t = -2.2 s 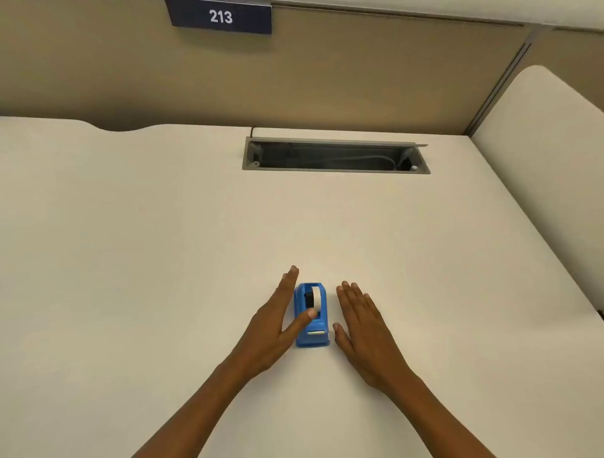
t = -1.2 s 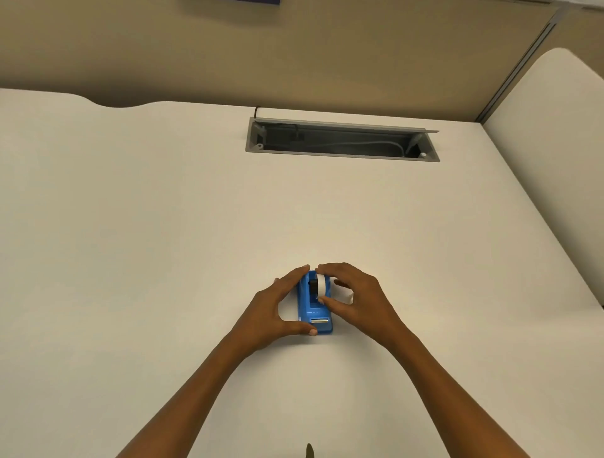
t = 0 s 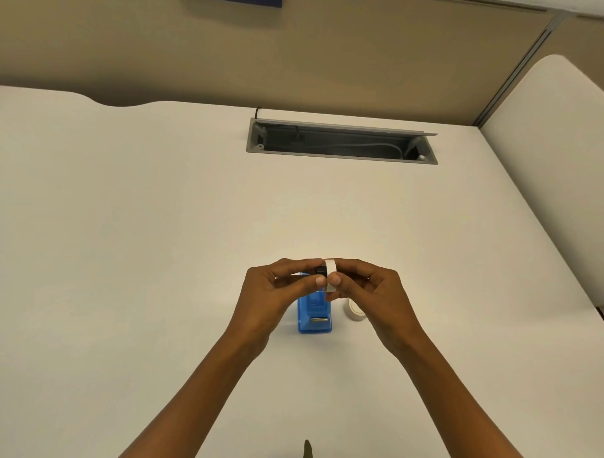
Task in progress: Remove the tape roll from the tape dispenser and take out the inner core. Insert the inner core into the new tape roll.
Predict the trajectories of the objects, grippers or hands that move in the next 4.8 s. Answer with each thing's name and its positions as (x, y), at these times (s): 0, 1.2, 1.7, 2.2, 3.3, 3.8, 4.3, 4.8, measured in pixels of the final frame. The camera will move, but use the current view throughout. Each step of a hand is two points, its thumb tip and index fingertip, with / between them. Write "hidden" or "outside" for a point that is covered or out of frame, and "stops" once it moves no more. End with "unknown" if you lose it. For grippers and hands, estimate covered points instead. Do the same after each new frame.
white empty tape roll: (330, 275) (311, 243) stops
black inner core: (322, 272) (294, 276) (297, 279) (303, 286) (334, 293) (340, 304) (340, 295) (337, 292)
clear full tape roll: (355, 310) (355, 310) (355, 310) (356, 298) (344, 296) (332, 302) (329, 291) (332, 289)
left hand: (322, 279)/(321, 260) (286, 282)/(289, 269) (291, 284)/(294, 271) (297, 291)/(299, 275) (330, 302)/(329, 283) (325, 310)/(328, 294) (325, 308)/(322, 286) (327, 302)/(325, 281)
right hand: (333, 275)/(324, 260) (303, 255)/(312, 235) (339, 302)/(344, 279) (347, 304)/(351, 287) (332, 318)/(332, 274) (322, 327)/(322, 283) (322, 317)/(345, 291) (326, 311)/(337, 283)

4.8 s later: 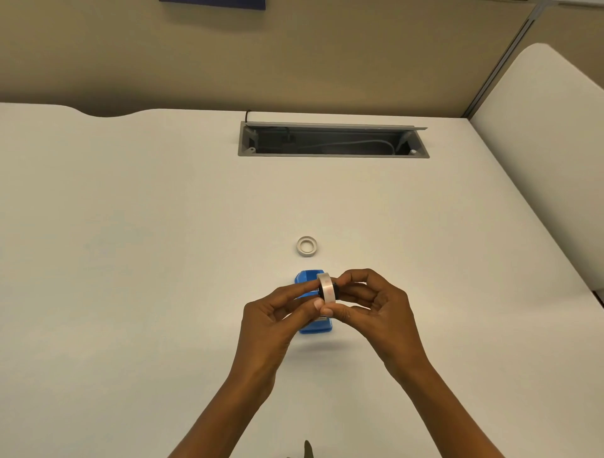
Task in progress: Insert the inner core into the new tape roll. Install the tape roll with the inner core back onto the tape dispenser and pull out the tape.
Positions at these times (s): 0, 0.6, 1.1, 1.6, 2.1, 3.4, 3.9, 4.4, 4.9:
black inner core: (333, 291) (327, 284) (318, 289) (322, 301) (314, 282) (310, 284) stops
clear full tape roll: (327, 289) (322, 285) (324, 287) (328, 300) (320, 280) (316, 284) stops
left hand: (324, 302)/(322, 281) (319, 299)/(317, 277) (322, 299)/(319, 279) (324, 310)/(325, 292) (325, 334)/(305, 266) (319, 300)/(307, 261) (320, 289)/(309, 262) (315, 286)/(311, 265) (320, 294)/(315, 266)
right hand: (323, 311)/(333, 282) (328, 305)/(327, 280) (326, 306)/(330, 280) (324, 317)/(331, 272) (317, 295)/(317, 265) (316, 276)/(316, 270) (320, 270)/(315, 261) (334, 278)/(316, 272) (313, 286)/(314, 270)

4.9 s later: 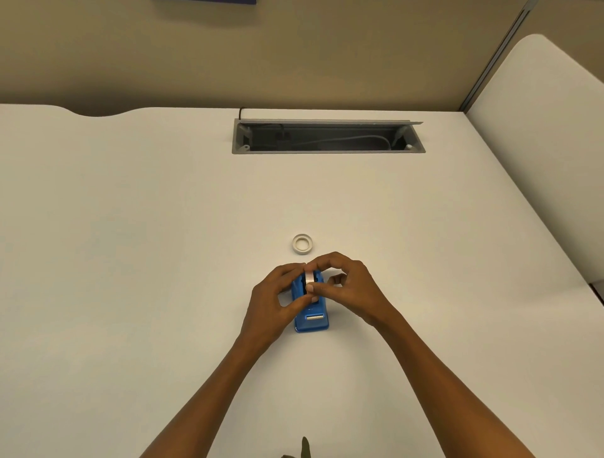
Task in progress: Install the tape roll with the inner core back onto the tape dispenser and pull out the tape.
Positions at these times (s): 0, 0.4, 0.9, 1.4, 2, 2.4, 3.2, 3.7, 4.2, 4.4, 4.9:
right hand: (308, 285)/(309, 268) (308, 281)/(308, 269) (307, 273)/(306, 268) (319, 266)/(310, 264) (310, 278)/(308, 270) (309, 266)/(306, 267) (309, 278)/(309, 269) (311, 280)/(309, 267) (306, 274)/(310, 269) (310, 267)/(309, 267) (310, 277)/(305, 273)

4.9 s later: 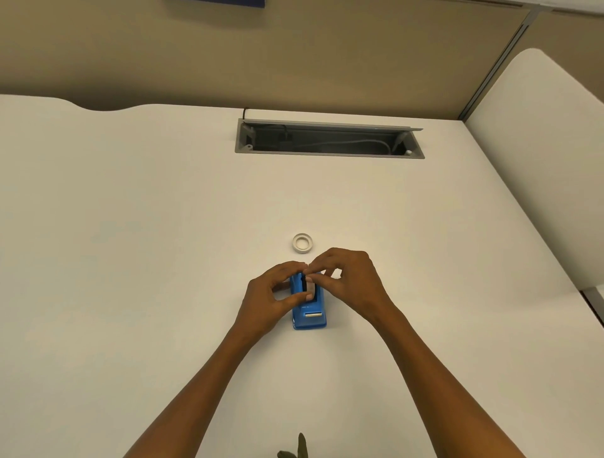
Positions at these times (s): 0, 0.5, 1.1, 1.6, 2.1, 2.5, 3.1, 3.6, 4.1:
left hand: (310, 292)/(306, 264) (310, 292)/(305, 263) (320, 329)/(307, 263) (315, 328)/(309, 264) stops
right hand: (309, 275)/(305, 271) (307, 274)/(307, 271) (311, 273)/(310, 272) (320, 301)/(321, 295) (319, 303)/(323, 300) (316, 312)/(323, 306) (318, 321)/(323, 317) (319, 325)/(324, 317) (312, 332)/(319, 322)

